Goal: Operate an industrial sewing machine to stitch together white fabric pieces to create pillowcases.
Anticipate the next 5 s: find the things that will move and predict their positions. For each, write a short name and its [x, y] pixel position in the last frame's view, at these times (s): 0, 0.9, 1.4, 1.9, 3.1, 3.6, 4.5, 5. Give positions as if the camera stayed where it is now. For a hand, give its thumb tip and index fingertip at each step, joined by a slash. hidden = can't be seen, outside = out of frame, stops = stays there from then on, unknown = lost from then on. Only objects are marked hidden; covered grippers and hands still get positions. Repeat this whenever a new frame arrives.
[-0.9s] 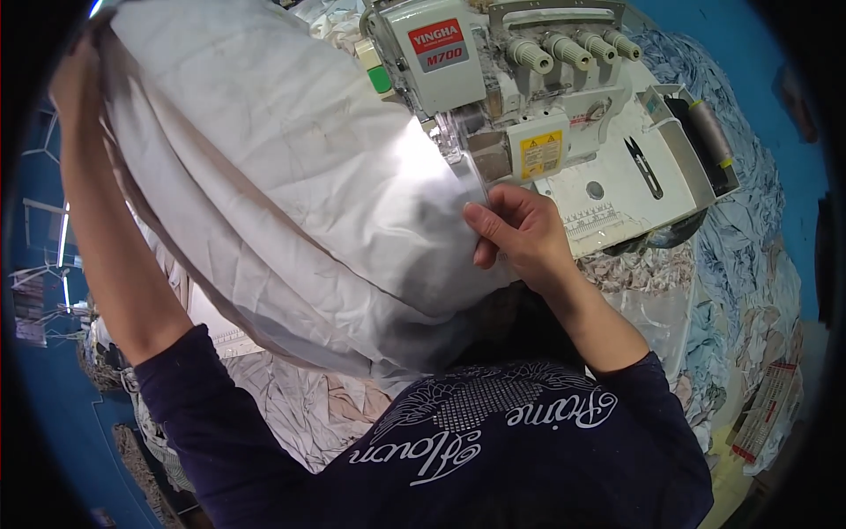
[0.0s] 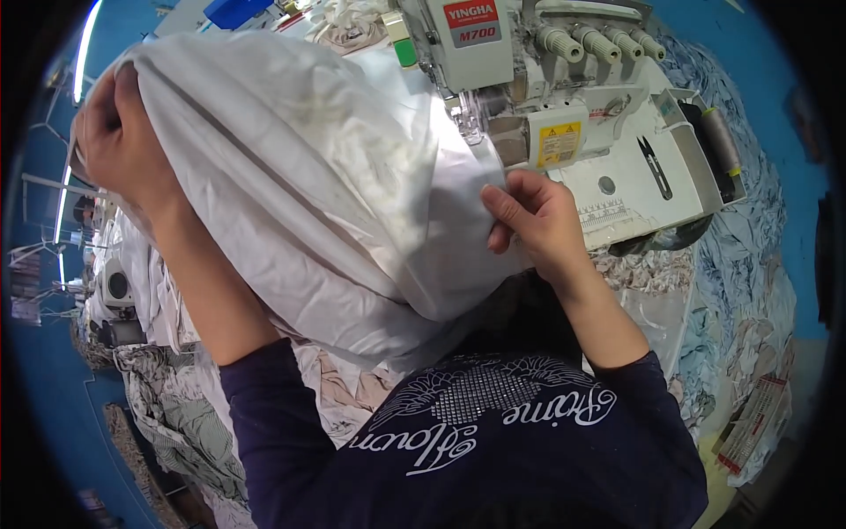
white fabric piece: [324, 192] [347, 213] [323, 176] [300, 191] [313, 184] [310, 175] [352, 190] [359, 198]
left hand: [127, 71]/[128, 68] [168, 135]/[164, 125] [92, 72]/[87, 73] unknown

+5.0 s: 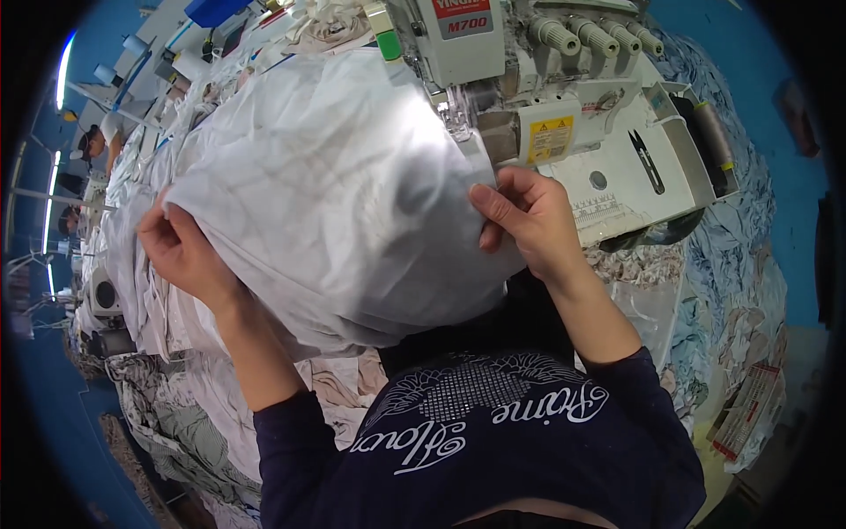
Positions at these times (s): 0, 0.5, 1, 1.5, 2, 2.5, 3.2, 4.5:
white fabric piece: [337, 205] [335, 199] [324, 179] [308, 161] [277, 165] [267, 220] [292, 219] [281, 196]
left hand: [175, 199]/[174, 196] [161, 69]/[155, 78] [164, 16]/[157, 25] outside unknown
right hand: [476, 193]/[485, 207] [474, 192]/[487, 212] [474, 193]/[490, 214] [473, 199]/[489, 217] [475, 201]/[488, 219] [469, 210]/[485, 231] [486, 214]/[486, 200] [492, 207]/[495, 185]

